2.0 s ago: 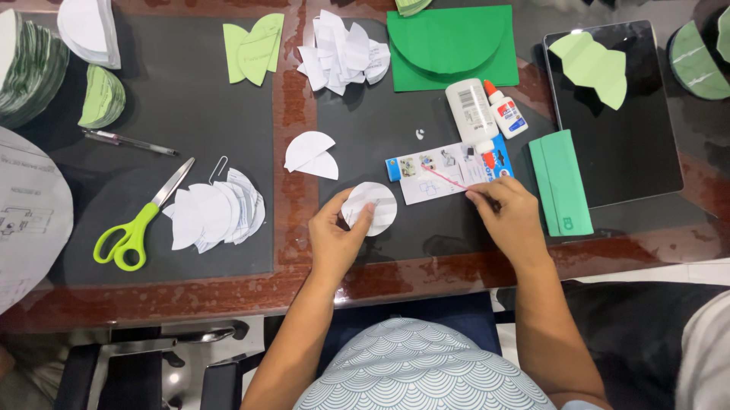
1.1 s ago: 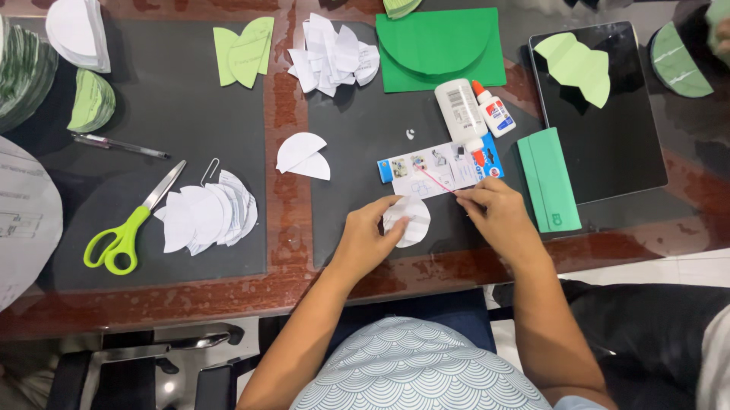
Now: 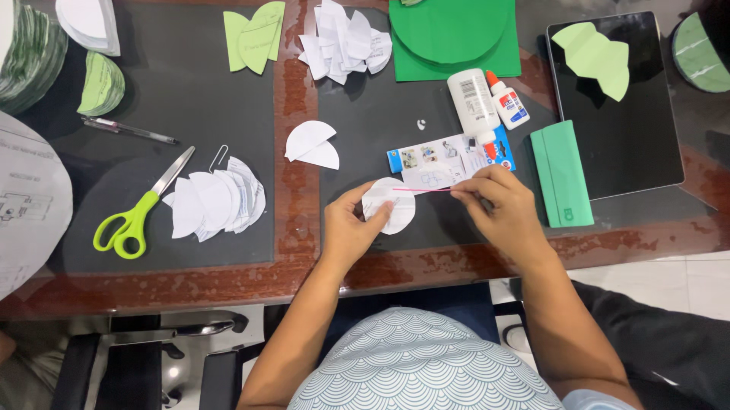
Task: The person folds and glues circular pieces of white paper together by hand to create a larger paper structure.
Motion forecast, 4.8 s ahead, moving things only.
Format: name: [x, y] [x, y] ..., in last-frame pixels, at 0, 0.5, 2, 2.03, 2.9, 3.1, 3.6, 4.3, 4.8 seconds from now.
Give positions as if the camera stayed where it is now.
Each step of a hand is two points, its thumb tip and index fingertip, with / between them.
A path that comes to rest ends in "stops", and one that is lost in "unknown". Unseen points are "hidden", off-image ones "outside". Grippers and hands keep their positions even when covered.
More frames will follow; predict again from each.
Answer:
thin pink glue applicator stick: [431, 190] [427, 188] [431, 189] [430, 189] [435, 188] [445, 189] [427, 191] [417, 187] [432, 185]
left hand: [390, 204]/[384, 183] [392, 205]/[387, 184] [392, 205]/[388, 188] [392, 205]/[389, 188] [387, 207]/[387, 187] [382, 202]/[381, 181] [379, 198]/[369, 170] [383, 204]/[383, 189] [376, 201]/[384, 188]
right hand: [456, 194]/[459, 188] [451, 191]/[454, 183] [458, 192]/[458, 183] [457, 192]/[457, 184] [459, 191]/[461, 183] [474, 193]/[475, 185] [454, 195]/[456, 187] [445, 188]/[445, 179] [463, 188]/[461, 178]

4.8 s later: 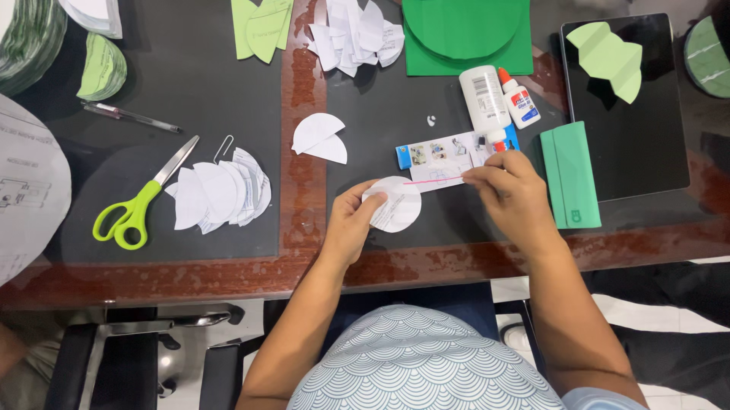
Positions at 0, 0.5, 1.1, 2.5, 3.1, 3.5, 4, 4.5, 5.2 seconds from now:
thin pink glue applicator stick: [441, 180] [463, 169] [465, 172] [417, 196] [434, 195] [472, 181] [466, 172] stops
white paper circle: [392, 204] [383, 194] [377, 192] [382, 195] [382, 194] [378, 192] stops
left hand: [383, 195]/[391, 182] [368, 187]/[379, 167] [363, 183]/[347, 152] [371, 189]/[356, 151] [370, 188]/[355, 152] [365, 186]/[350, 151] stops
right hand: [472, 183]/[471, 173] [485, 176]/[488, 170] [488, 180]/[488, 173] [443, 199]/[442, 193] [462, 198]/[460, 191] [493, 188]/[493, 181] [485, 183]/[488, 177] stops

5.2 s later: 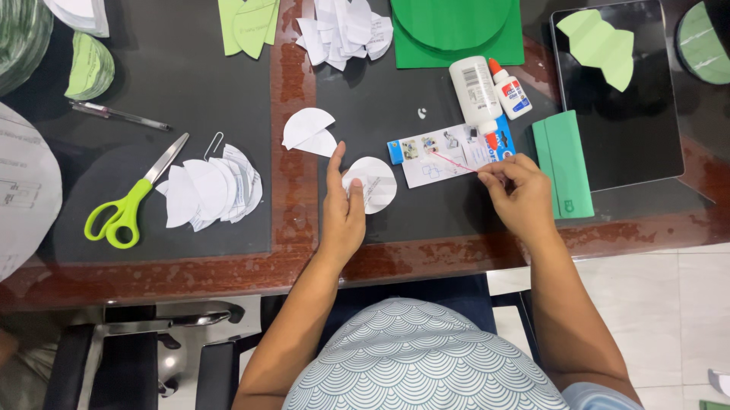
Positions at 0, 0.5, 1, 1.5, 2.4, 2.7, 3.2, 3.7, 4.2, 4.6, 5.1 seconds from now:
thin pink glue applicator stick: [461, 165] [411, 206] [404, 207] [405, 207] [466, 174] [462, 163] [473, 170] stops
white paper circle: [370, 186] [372, 186] [370, 188] [369, 188] [372, 187] [373, 186] [395, 195] [402, 199] [418, 210] [421, 209] [421, 222]
left hand: [356, 180]/[339, 146] [360, 180]/[344, 146] [358, 181]/[344, 147] [358, 182]/[344, 148] [360, 181]/[344, 146] [359, 180]/[344, 146] [379, 190]/[361, 149] [391, 202]/[364, 158] [399, 210]/[403, 205] [407, 215]/[405, 211] [413, 217]/[406, 216]
right hand: [482, 176]/[484, 168] [437, 207]/[436, 201] [429, 210]/[429, 204] [429, 209]/[428, 203] [490, 177]/[489, 171] [485, 171]/[486, 162] [435, 196]/[436, 183] [422, 196]/[425, 196] [433, 200]/[434, 199] [410, 201]/[407, 185] [411, 207]/[411, 207]

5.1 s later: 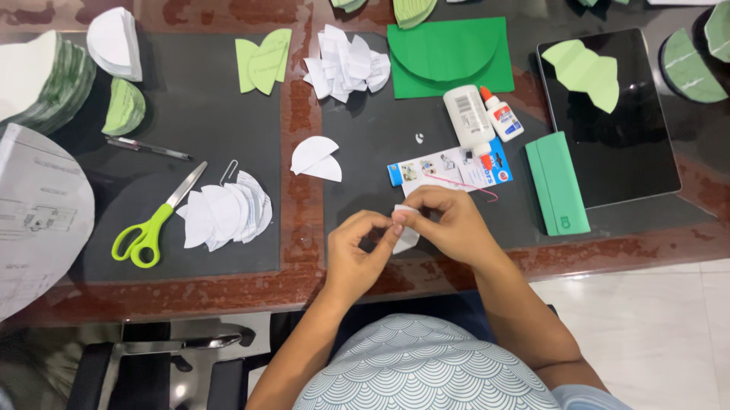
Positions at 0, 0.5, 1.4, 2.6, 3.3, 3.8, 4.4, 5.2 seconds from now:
white paper circle: [405, 228] [397, 224] [392, 207] [314, 159] [311, 164] stops
white paper circle with printed text: hidden hidden hidden [200, 207] [338, 196] [384, 214] stops
left hand: [400, 226]/[394, 226] [390, 221]/[387, 224] [383, 204]/[382, 208] [213, 206]/[209, 203] [355, 210]/[342, 204] [375, 227]/[371, 214] [387, 214]/[380, 197] [385, 216]/[382, 204]
right hand: [399, 217]/[401, 218] [434, 202]/[433, 202] [406, 207]/[412, 179] [316, 161]/[314, 131] [359, 209]/[365, 201] [399, 229]/[395, 219] [466, 192]/[473, 179] [470, 198]/[469, 190]

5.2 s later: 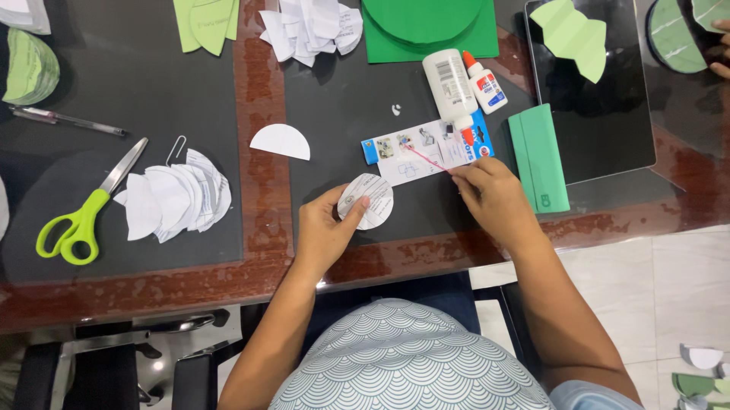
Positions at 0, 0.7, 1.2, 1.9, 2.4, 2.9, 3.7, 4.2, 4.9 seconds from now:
thin pink glue applicator stick: [437, 166] [433, 174] [437, 177] [440, 180] [462, 190] [429, 184] stops
white paper circle with printed text: [366, 202] [367, 201] [373, 208] [388, 209] [387, 205] [382, 201] [383, 203] stops
left hand: [367, 200]/[363, 186] [368, 200]/[365, 185] [373, 207]/[372, 191] [390, 205]/[389, 194] [386, 203]/[386, 189] [381, 198]/[381, 180] [382, 200]/[382, 180] [384, 204]/[385, 185] [385, 205]/[386, 186]
right hand: [457, 179]/[456, 171] [455, 188]/[453, 180] [464, 189]/[462, 182] [461, 198]/[458, 190] [485, 207]/[482, 197] [461, 191]/[461, 182] [453, 190]/[454, 183] [455, 188]/[456, 181] [458, 187]/[460, 181]

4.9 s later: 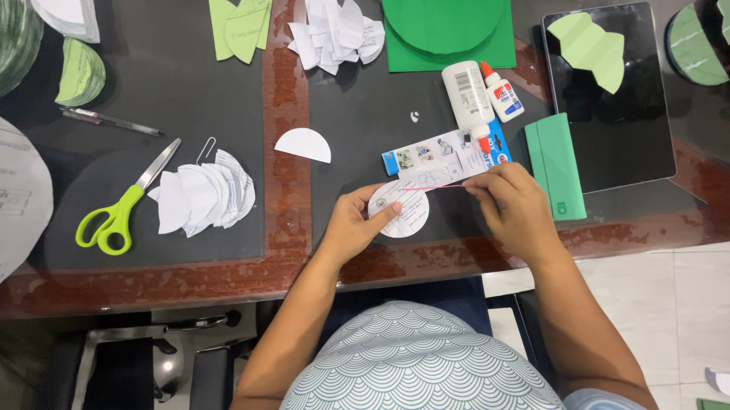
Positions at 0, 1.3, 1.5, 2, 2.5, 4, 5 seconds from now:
thin pink glue applicator stick: [441, 188] [454, 178] [455, 184] [452, 180] [451, 183] [443, 200] [450, 200]
white paper circle with printed text: [399, 208] [393, 200] [393, 200] [397, 204] [415, 213] [407, 206] [405, 209]
left hand: [399, 206]/[400, 189] [393, 196]/[390, 177] [394, 197]/[391, 178] [397, 201]/[396, 180] [417, 208]/[418, 194] [396, 205]/[406, 183] [394, 206]/[407, 187]
right hand: [472, 189]/[473, 184] [477, 191]/[478, 185] [478, 191]/[479, 185] [473, 191]/[474, 184] [474, 199]/[470, 190] [471, 199]/[466, 192] [486, 201]/[474, 192]

